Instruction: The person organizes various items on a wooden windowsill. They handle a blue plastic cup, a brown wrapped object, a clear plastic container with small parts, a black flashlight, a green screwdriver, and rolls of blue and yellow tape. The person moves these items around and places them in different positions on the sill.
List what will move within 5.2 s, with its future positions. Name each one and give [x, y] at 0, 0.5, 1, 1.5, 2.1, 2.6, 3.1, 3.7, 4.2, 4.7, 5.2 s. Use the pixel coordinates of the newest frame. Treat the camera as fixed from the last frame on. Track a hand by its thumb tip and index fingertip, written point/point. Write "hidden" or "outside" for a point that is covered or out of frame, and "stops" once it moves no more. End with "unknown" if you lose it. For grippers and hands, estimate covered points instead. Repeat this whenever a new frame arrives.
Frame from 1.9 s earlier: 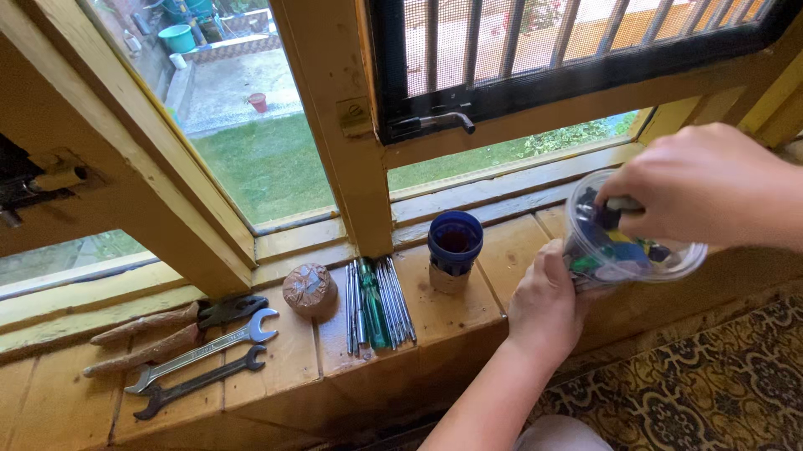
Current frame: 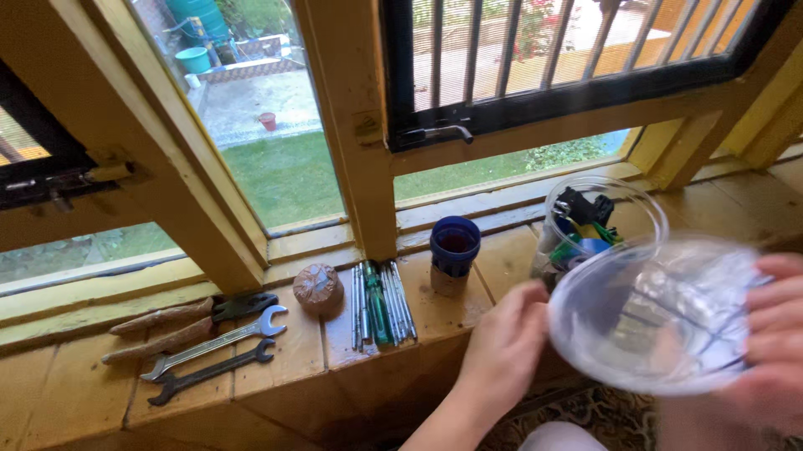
clear round plastic lid: [659, 316] [380, 329] [334, 318] [316, 321] [304, 323] [335, 313] [348, 295] [341, 309] [344, 308] [360, 301] [362, 282]
black and grey cloth: hidden [471, 316] [356, 350] [339, 322] [329, 354] [408, 344] [344, 310] [317, 343] [322, 339] [331, 329] [367, 302]
left hand: [536, 307]/[536, 280] [346, 346]/[341, 266] [290, 359]/[332, 267] [236, 356]/[308, 271] [287, 343]/[301, 292] [300, 327]/[302, 287] [306, 335]/[318, 275] [270, 351]/[321, 278] [292, 336]/[337, 284] [331, 338]/[348, 285] [370, 330]/[348, 281]
right hand: [715, 369]/[712, 344] [420, 304]/[453, 292] [368, 371]/[363, 337] [350, 346]/[335, 329] [327, 395]/[323, 326] [389, 361]/[383, 322] [333, 342]/[343, 292] [341, 349]/[323, 305] [346, 344]/[326, 299] [356, 332]/[336, 292] [372, 306]/[364, 264]

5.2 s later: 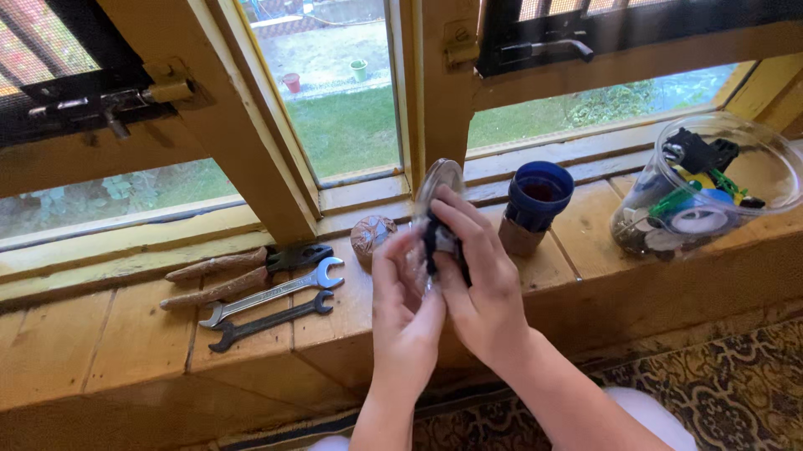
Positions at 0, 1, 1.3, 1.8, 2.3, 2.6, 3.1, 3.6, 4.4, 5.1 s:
clear round plastic lid: [435, 225] [437, 237] [446, 239] [424, 238] [441, 252] [447, 246] [446, 251] [448, 257] [612, 265] [684, 214]
black and grey cloth: [444, 247] [453, 216] [445, 219] [457, 225] [496, 225] [466, 240] [474, 248] [492, 222] [688, 263] [741, 214]
left hand: [439, 280]/[417, 226] [433, 289]/[412, 231] [432, 292]/[424, 236] [423, 270]/[432, 250] [429, 284]/[441, 263] [428, 289]/[439, 251] [431, 288]/[442, 251] [430, 285]/[442, 253] [480, 288]/[467, 255] [470, 282]/[464, 256]
right hand: [446, 252]/[444, 203] [457, 239]/[450, 205] [453, 240]/[445, 204] [469, 244]/[449, 221] [490, 232]/[484, 219] [472, 244]/[465, 236] [481, 254]/[463, 235] [492, 238]/[473, 199] [671, 271]/[672, 258] [720, 222]/[726, 204]

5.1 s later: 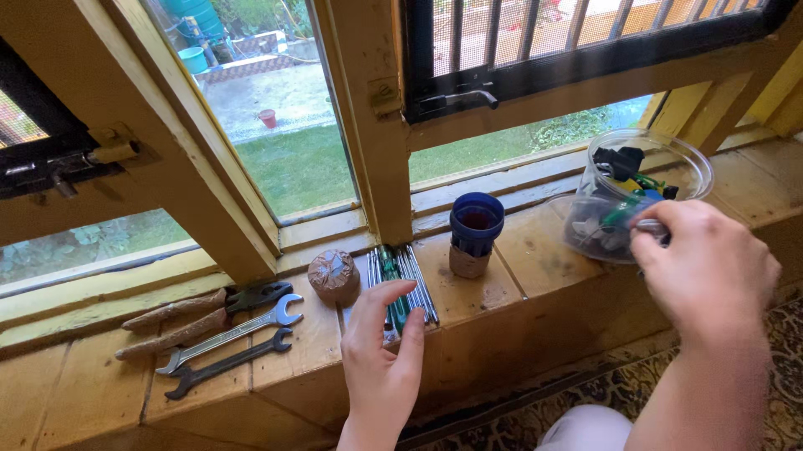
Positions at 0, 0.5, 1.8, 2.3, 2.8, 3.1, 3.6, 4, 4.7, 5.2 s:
clear round plastic lid: [609, 233] [530, 243] [515, 244] stops
black and grey cloth: [652, 231] [563, 260] [569, 281] [512, 304] [670, 229] [686, 197] [686, 173] [506, 288] [445, 316] [446, 335]
black bulb socket with green-yellow wires: [615, 163] [615, 163] [615, 163] [615, 163] [615, 163] [615, 163] [638, 140] [450, 265] [376, 291] [284, 332]
left hand: [417, 311]/[410, 288] [439, 319]/[428, 292] [422, 312]/[413, 286] [416, 308]/[406, 287] [408, 308]/[401, 288] [408, 306]/[402, 287] [410, 307]/[404, 288] [405, 307]/[396, 272] [401, 312]/[391, 277] [333, 309]/[303, 299]
right hand: [636, 239]/[641, 222] [560, 274]/[553, 257] [545, 260]/[544, 238] [476, 295]/[486, 267] [673, 213]/[669, 210] [650, 175]/[670, 159] [639, 162]/[666, 130] [480, 291]/[460, 258] [407, 298]/[401, 280] [405, 340]/[402, 324]

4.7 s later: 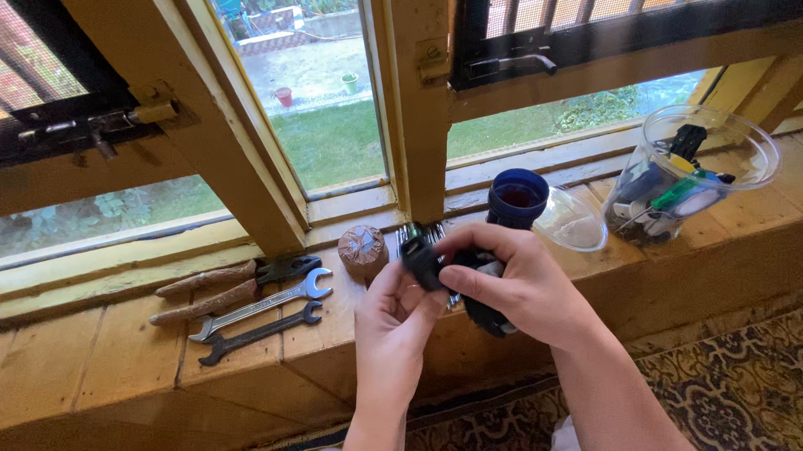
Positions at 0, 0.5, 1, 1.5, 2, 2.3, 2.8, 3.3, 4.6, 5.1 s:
black and grey cloth: [486, 294] [485, 313] [510, 310] [488, 270] [471, 299] [481, 291] hidden hidden hidden [502, 264]
black bulb socket with green-yellow wires: [422, 263] [323, 301] [349, 293] [325, 308] [349, 311] [348, 313] [361, 317] [358, 314] [355, 293] [406, 261]
left hand: [437, 288]/[427, 252] [368, 282]/[338, 270] [388, 289]/[372, 268] [371, 286]/[337, 276] [400, 294]/[364, 280] [396, 292]/[359, 285] [409, 291]/[371, 286] [404, 290]/[366, 285] [400, 287]/[369, 268] [424, 284]/[407, 259]
right hand: [447, 274]/[439, 255] [443, 317]/[438, 301] [480, 259]/[472, 277] [432, 288]/[433, 256] [440, 280]/[437, 267] [446, 288]/[440, 266] [432, 299]/[440, 288] [435, 299]/[438, 290] [430, 303]/[426, 283] [501, 225]/[492, 216]

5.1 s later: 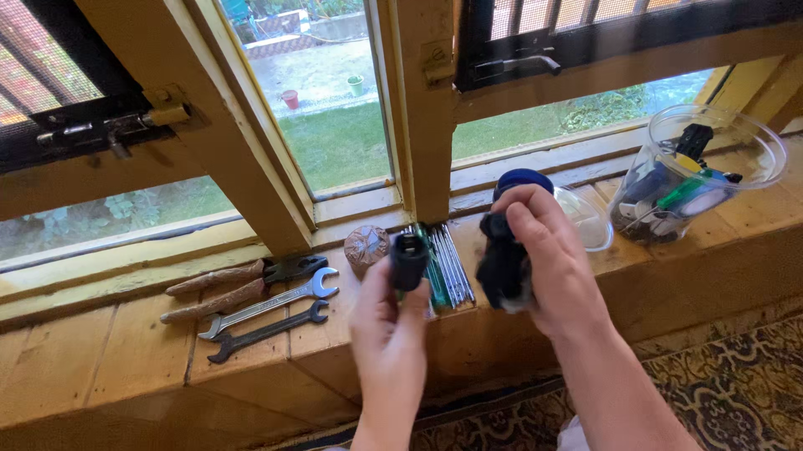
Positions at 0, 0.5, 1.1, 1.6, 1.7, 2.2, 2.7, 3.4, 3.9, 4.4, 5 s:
black and grey cloth: [504, 263] [460, 291] [456, 262] [456, 275] [449, 288] [447, 292] [430, 300] [476, 285] [481, 304] [495, 310] [697, 226]
black bulb socket with green-yellow wires: [408, 261] [431, 260] [419, 259] [419, 260] [413, 258] [404, 266] [386, 263] [437, 225] [465, 227] [472, 238] [472, 237]
left hand: [427, 284]/[410, 259] [424, 291]/[438, 281] [430, 282]/[420, 264] [425, 279]/[412, 259] [421, 279]/[413, 259] [419, 284]/[405, 251] [410, 277]/[397, 259] [411, 274]/[395, 243] [417, 279]/[419, 263] [431, 283]/[436, 274] [444, 285]/[448, 279]
right hand: [502, 224]/[493, 216] [450, 278]/[428, 231] [432, 282]/[431, 222] [451, 261]/[426, 222] [449, 265]/[423, 225] [431, 275]/[435, 255] [425, 290]/[414, 250] [454, 270]/[467, 240] [478, 270]/[483, 256] [490, 277]/[494, 265] [696, 202]/[714, 154]

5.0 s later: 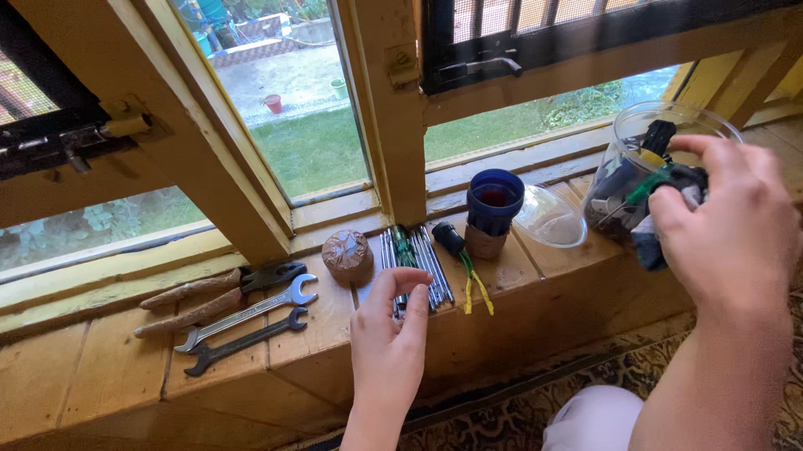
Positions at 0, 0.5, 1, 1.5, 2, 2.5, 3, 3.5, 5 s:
black and grey cloth: [665, 219] [648, 211] [678, 215] [432, 337] [446, 302] [484, 266] [495, 263] [504, 253] [468, 298]
small green screwdriver: [647, 187] [667, 163] [690, 145] [351, 284] [414, 296] [432, 290] [450, 260] [437, 263] [342, 285]
left hand: [422, 287]/[426, 280] [424, 290]/[427, 281] [427, 286]/[436, 283] [375, 278]/[392, 290] [428, 299]/[420, 294] [443, 298]/[429, 296] [423, 295]/[413, 282] [400, 285]/[401, 297] [347, 294]/[354, 261]
right hand: [663, 196]/[678, 148] [653, 184]/[671, 158] [649, 198]/[676, 160] [414, 324]/[397, 283] [446, 255]/[425, 251] [484, 223]/[461, 212] [496, 219]/[471, 217] [505, 210]/[480, 210] [442, 280]/[437, 269]

